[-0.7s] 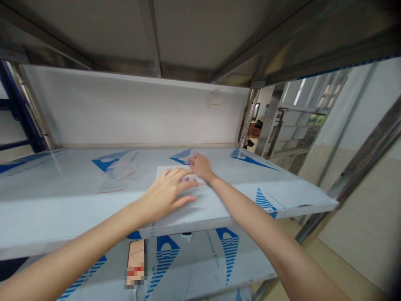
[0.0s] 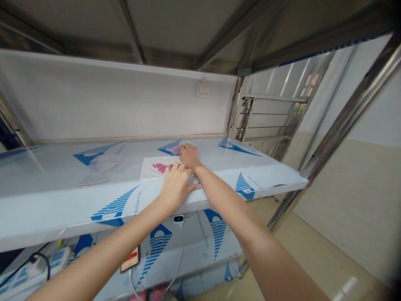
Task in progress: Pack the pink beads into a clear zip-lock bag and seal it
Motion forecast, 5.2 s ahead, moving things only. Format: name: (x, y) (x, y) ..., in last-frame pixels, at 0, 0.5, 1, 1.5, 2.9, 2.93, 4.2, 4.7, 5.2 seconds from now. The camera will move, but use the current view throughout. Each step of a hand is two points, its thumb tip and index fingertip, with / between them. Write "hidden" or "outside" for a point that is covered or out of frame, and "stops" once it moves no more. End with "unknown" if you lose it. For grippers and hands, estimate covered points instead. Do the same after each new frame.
clear zip-lock bag: hidden hidden hidden hidden (99, 164) (98, 165) (152, 146) (150, 144) (151, 142)
left hand: (198, 184)/(194, 174) (196, 178)/(195, 181) (159, 161)/(159, 162) (166, 165)/(165, 166) (93, 167)/(99, 171) (91, 167)/(97, 172) (143, 142)/(144, 140) (159, 150)/(153, 148) (153, 149)/(154, 150)
right hand: (183, 153)/(179, 148) (183, 154)/(180, 148) (183, 154)/(179, 149) (183, 154)/(179, 150) (183, 153)/(176, 150) (183, 153)/(176, 151) (160, 145)/(160, 148) (157, 145)/(156, 148) (157, 150)/(154, 146)

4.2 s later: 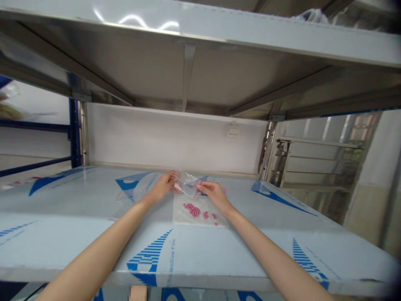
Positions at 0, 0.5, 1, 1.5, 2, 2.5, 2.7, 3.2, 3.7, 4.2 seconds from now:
clear zip-lock bag: (187, 184) (186, 182) (187, 180) (186, 184) (191, 186) stops
left hand: (178, 178)/(179, 176) (194, 190)/(187, 186) (187, 187)/(187, 188) (192, 190)/(191, 191) (190, 190)/(186, 194) (199, 204)/(200, 187) (198, 207)/(205, 188) (196, 203)/(202, 187) (197, 203)/(199, 181) (195, 195)/(194, 177)
right hand: (197, 185)/(194, 187) (194, 185)/(190, 187) (192, 190)/(188, 184) (193, 188)/(189, 189) (197, 188)/(194, 188) (198, 192)/(190, 189) (198, 193)/(195, 195) (191, 196)/(191, 191) (193, 193)/(192, 191) (197, 185)/(191, 184)

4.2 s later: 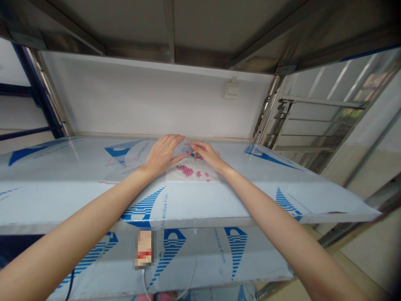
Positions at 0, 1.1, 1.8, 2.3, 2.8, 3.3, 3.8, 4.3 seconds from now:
small pink bead: hidden hidden (185, 166) (186, 163) (188, 149) (188, 146) hidden hidden
left hand: (187, 156)/(186, 138) (181, 152)/(175, 136) (177, 154)/(176, 145) (174, 149)/(175, 147) (174, 152)/(177, 144) (179, 153)/(181, 146) (178, 149)/(180, 142) (190, 153)/(183, 132)
right hand: (190, 148)/(184, 147) (185, 165)/(184, 166) (185, 166)/(184, 166) (186, 164)/(185, 165) (188, 152)/(188, 149) (188, 146)/(187, 146) (186, 150)/(185, 143) (186, 146)/(186, 137)

